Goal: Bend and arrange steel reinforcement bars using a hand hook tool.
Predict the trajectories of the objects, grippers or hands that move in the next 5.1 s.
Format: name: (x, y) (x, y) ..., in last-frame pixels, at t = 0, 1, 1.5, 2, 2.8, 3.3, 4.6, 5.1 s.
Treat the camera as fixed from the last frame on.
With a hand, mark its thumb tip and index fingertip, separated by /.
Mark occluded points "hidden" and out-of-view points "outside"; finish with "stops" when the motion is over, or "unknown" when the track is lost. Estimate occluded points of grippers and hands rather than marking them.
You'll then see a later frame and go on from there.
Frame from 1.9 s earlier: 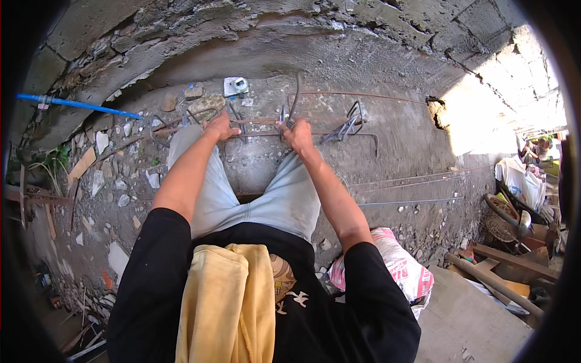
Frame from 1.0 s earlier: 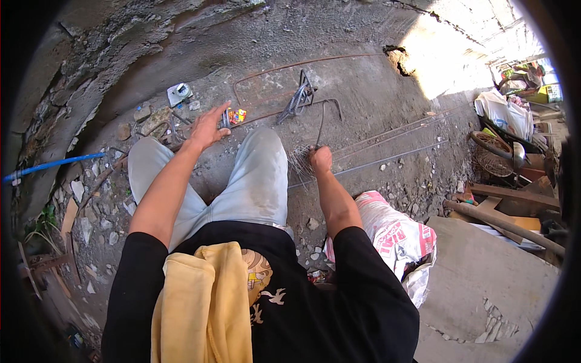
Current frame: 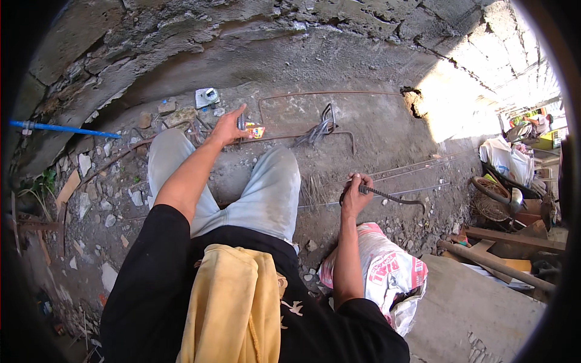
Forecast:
steel hook tool with dark handle: (379, 193) (361, 168) (321, 143) (335, 172) (322, 163) (305, 159) (276, 148) (297, 134)
gray steel stirrup: (241, 123) (240, 126) (222, 129) (222, 129) (222, 129) (222, 129) (241, 126) (243, 137)
thin tie wire: (350, 176) (317, 165) (278, 146) (288, 153) (278, 158) (277, 174) (247, 131) (254, 131)
left hand: (250, 138)/(244, 104) (250, 135)/(246, 105) (272, 127)/(276, 127) (269, 131)/(271, 134) (267, 122)/(274, 132) (267, 173)/(279, 165) (239, 129)/(242, 125) (256, 125)/(257, 122)
right hand: (358, 174)/(358, 176) (319, 166)/(317, 164) (281, 150)/(278, 153) (297, 178)/(294, 182) (285, 171)/(280, 171) (282, 173)/(278, 177) (278, 154)/(274, 154) (305, 141)/(303, 134)

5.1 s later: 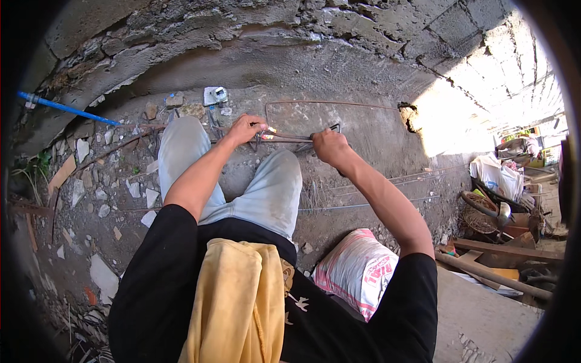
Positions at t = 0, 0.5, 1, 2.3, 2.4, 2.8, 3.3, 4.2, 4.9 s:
steel hook tool with dark handle: (304, 139) (285, 125) (287, 124) (290, 135) (291, 134) (295, 121) (299, 155) (272, 161) (294, 164)
left hand: (264, 128)/(265, 125) (257, 130)/(265, 124) (258, 142)/(262, 120) (258, 144)/(254, 108) (257, 144)/(255, 108) (255, 146)/(258, 113) (254, 147)/(258, 112) (254, 150)/(261, 113) (254, 146)/(251, 110)
right hand: (312, 146)/(309, 139) (298, 129)/(301, 125) (298, 128)/(298, 121) (299, 139)/(299, 131) (300, 138)/(299, 129) (306, 125)/(312, 124) (320, 164)/(327, 166) (272, 179)/(283, 181) (308, 172)/(307, 184)

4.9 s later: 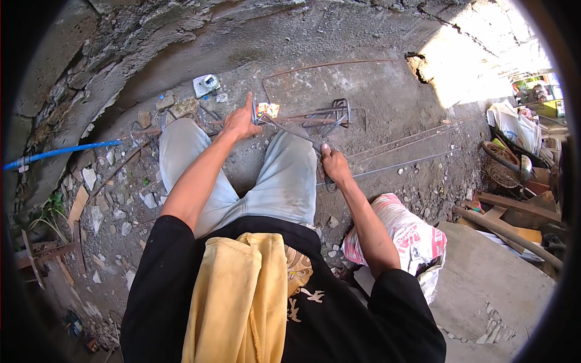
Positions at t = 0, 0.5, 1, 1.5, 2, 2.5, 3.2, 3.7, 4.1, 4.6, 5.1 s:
steel hook tool with dark handle: (305, 139) (312, 128) (313, 135) (350, 94) (309, 89) (356, 86) (391, 113) (363, 109) (371, 101) (365, 120) (357, 135)
long rusty rebar assembly: (227, 127) (227, 127) (227, 127) (229, 122) (225, 122) (224, 121) (236, 124) (248, 123) (245, 119) (233, 124) (232, 125)
gray steel stirrup: hidden hidden hidden hidden hidden hidden (312, 111) (319, 108) (315, 102) (279, 104) (284, 109)
left hand: (258, 128)/(246, 90) (266, 124)/(242, 92) (257, 124)/(240, 92) (257, 126)/(248, 89) (255, 125)/(235, 89) (258, 123)/(238, 87) (288, 111)/(281, 94) (319, 106)/(312, 109) (313, 99)/(307, 105) (283, 98)/(279, 110) (286, 107)/(281, 112)
right hand: (322, 146)/(323, 157) (323, 134)/(330, 138) (320, 143)/(318, 151) (334, 110)/(341, 119) (308, 115)/(319, 115) (323, 94)/(320, 102) (363, 105)/(359, 112) (345, 106)/(342, 111) (351, 96)/(347, 101) (349, 124)/(347, 132) (341, 150)/(345, 150)

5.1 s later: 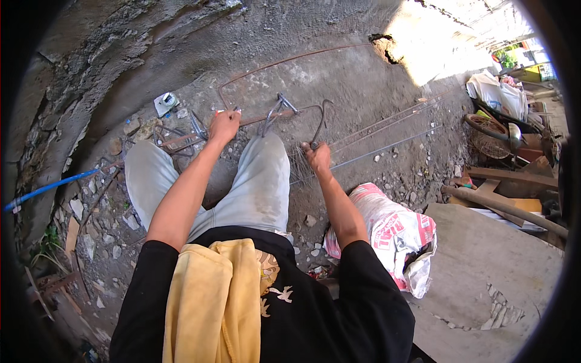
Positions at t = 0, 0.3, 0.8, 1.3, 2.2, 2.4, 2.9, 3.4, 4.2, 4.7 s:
steel hook tool with dark handle: (320, 127) (314, 127) (363, 150) (313, 114) (324, 138) (300, 149) (300, 147) (260, 143) (229, 135) (239, 139)
gray steel stirrup: (235, 114) (232, 118) (230, 125) (221, 136) (221, 136) (221, 136) (225, 125) (227, 117) (230, 117) (231, 114)
thin tie wire: hidden hidden (324, 148) (273, 135) (271, 152) (259, 158) (259, 155) (243, 151) (227, 126) (233, 124)
left hand: (238, 112)/(236, 118) (236, 112)/(233, 114) (229, 105)/(223, 112) (265, 124)/(267, 122) (253, 125)/(260, 133) (237, 119)/(249, 128) (238, 140)/(240, 115) (234, 114)/(234, 100) (233, 113)/(237, 107) (226, 122)/(235, 119)
right hand: (305, 145)/(311, 145) (299, 147)/(307, 151) (325, 143)/(324, 144) (276, 138)/(273, 141) (283, 157)/(284, 156) (266, 171)/(264, 173) (272, 174)/(271, 178) (243, 161)/(244, 165) (227, 136)/(224, 139) (237, 114)/(235, 118)

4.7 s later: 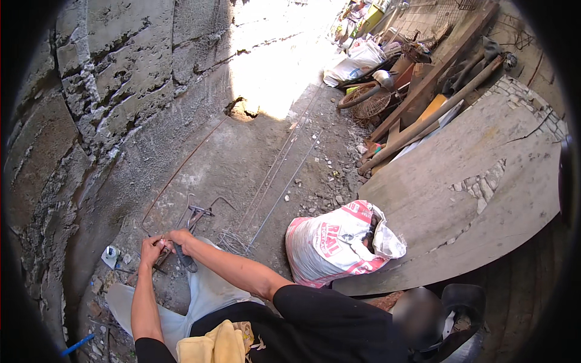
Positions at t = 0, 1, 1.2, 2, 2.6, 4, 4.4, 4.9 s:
steel hook tool with dark handle: (177, 250) (198, 222) (197, 222) (183, 214) (180, 226) (173, 207) (213, 234) (202, 233)
left hand: (162, 243)/(167, 238) (176, 243)/(170, 231) stops
right hand: (164, 232)/(165, 236) (205, 221)/(203, 218) (205, 220)/(204, 218) (193, 209)/(192, 205) (189, 222)/(190, 217) (180, 199)/(188, 195) (227, 236)/(234, 230) (225, 230)/(224, 224)

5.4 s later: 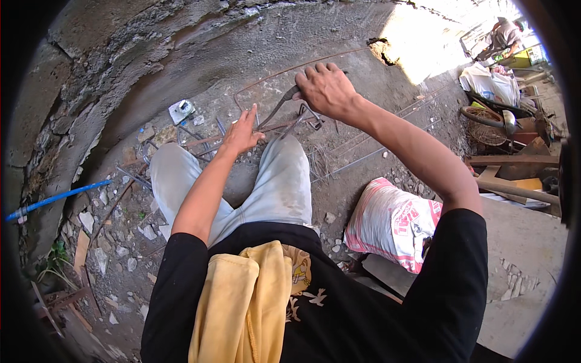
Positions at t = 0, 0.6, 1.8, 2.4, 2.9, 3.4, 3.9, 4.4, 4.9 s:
steel hook tool with dark handle: (285, 98) (304, 137) (305, 117) (306, 143) (362, 134) (304, 92) (319, 92) (345, 115) (322, 138)
gray steel stirrup: hidden hidden hidden (288, 124) (291, 121) (295, 120) (279, 116) (279, 118) (288, 122)
left hand: (261, 134)/(254, 105) (258, 137)/(251, 104) (269, 131)/(245, 106) (259, 131)/(244, 105) (286, 136)/(278, 126) (298, 131)/(288, 129) (292, 122)/(281, 130) (296, 129)/(286, 105) (284, 131)/(283, 104)
right hand: (296, 101)/(306, 87) (321, 141)/(327, 157) (318, 115)/(334, 124) (317, 147)/(322, 166) (333, 132)/(328, 137) (302, 108)/(313, 111) (305, 107)/(314, 115) (326, 119)/(326, 123) (315, 149)/(318, 149)

